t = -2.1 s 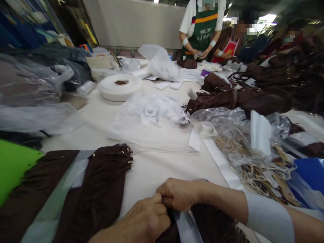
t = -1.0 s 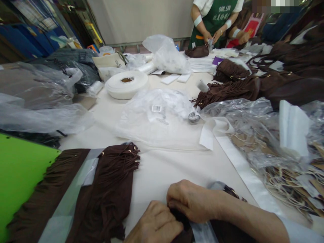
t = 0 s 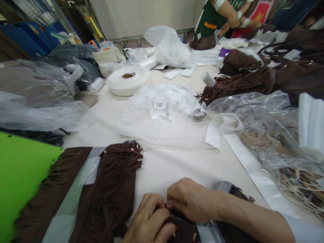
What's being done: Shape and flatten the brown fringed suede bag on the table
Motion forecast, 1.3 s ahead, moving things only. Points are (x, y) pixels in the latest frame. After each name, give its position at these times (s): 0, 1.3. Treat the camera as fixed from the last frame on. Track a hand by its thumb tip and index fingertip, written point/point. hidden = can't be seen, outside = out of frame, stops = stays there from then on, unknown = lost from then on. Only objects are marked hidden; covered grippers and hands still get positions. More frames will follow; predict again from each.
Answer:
brown fringed bag with white paper band: (208, 228) outside
left hand: (168, 223)/(168, 225) (180, 201)/(179, 201)
right hand: (167, 204)/(172, 209) outside/(191, 227)

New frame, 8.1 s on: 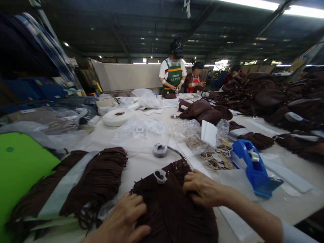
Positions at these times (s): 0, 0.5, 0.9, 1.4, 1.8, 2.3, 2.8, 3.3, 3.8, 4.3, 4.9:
brown fringed suede bag: (170, 206) (169, 208) (168, 210) (171, 207) (168, 208) (164, 205) (166, 209) (167, 218) (166, 209) (163, 208) (164, 205)
right hand: (194, 192)/(190, 194) (227, 202)/(219, 205) outside (188, 189)/(184, 184) (193, 203)/(185, 192) (213, 196)/(210, 194) (196, 205)/(192, 194) (200, 219)/(191, 203) (197, 213)/(196, 218) (199, 218)/(190, 224) (205, 225)/(192, 225)

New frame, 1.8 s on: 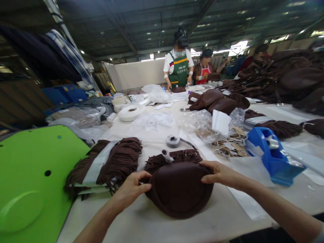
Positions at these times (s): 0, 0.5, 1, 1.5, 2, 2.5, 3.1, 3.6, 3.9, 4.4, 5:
brown fringed suede bag: (178, 184) (175, 183) (177, 185) (178, 192) (176, 184) (174, 186) (175, 183) (176, 177) (177, 170) (177, 166) (180, 156)
left hand: (151, 187)/(156, 182) (156, 197)/(147, 187) (156, 194)/(156, 186) (155, 203)/(156, 185) (153, 197)/(155, 201) (152, 206)/(158, 206) (180, 205)/(181, 206) (176, 200)/(181, 204) (173, 181)/(176, 188) (168, 173)/(174, 176) (168, 153)/(170, 150)
right hand: (201, 180)/(194, 173) (221, 176)/(219, 175) (204, 183)/(200, 175) (208, 194)/(200, 182) (205, 190)/(204, 194) (208, 196)/(199, 200) (214, 202)/(201, 201) (212, 199)/(200, 187) (196, 203)/(190, 193) (184, 199)/(177, 198) (183, 177)/(179, 179)

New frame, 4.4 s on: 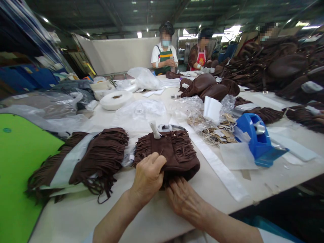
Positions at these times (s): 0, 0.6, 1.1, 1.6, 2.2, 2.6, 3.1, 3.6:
brown fringed suede bag: (167, 157) (170, 147) (162, 148) (164, 145) (166, 159) (166, 161) (166, 166) (165, 172)
left hand: (157, 166)/(163, 168) (157, 144)/(158, 141) (151, 143)/(153, 138) (154, 139)/(159, 138) (161, 189)/(171, 177) (163, 188)/(170, 181) (163, 196)/(168, 190) (136, 199)/(135, 184)
right hand: (174, 190)/(167, 190) (173, 169)/(169, 171) (169, 168)/(159, 163) (166, 164)/(160, 162) (172, 191)/(170, 192) (179, 195)/(169, 188) (183, 192)/(175, 188) (186, 195)/(177, 192)

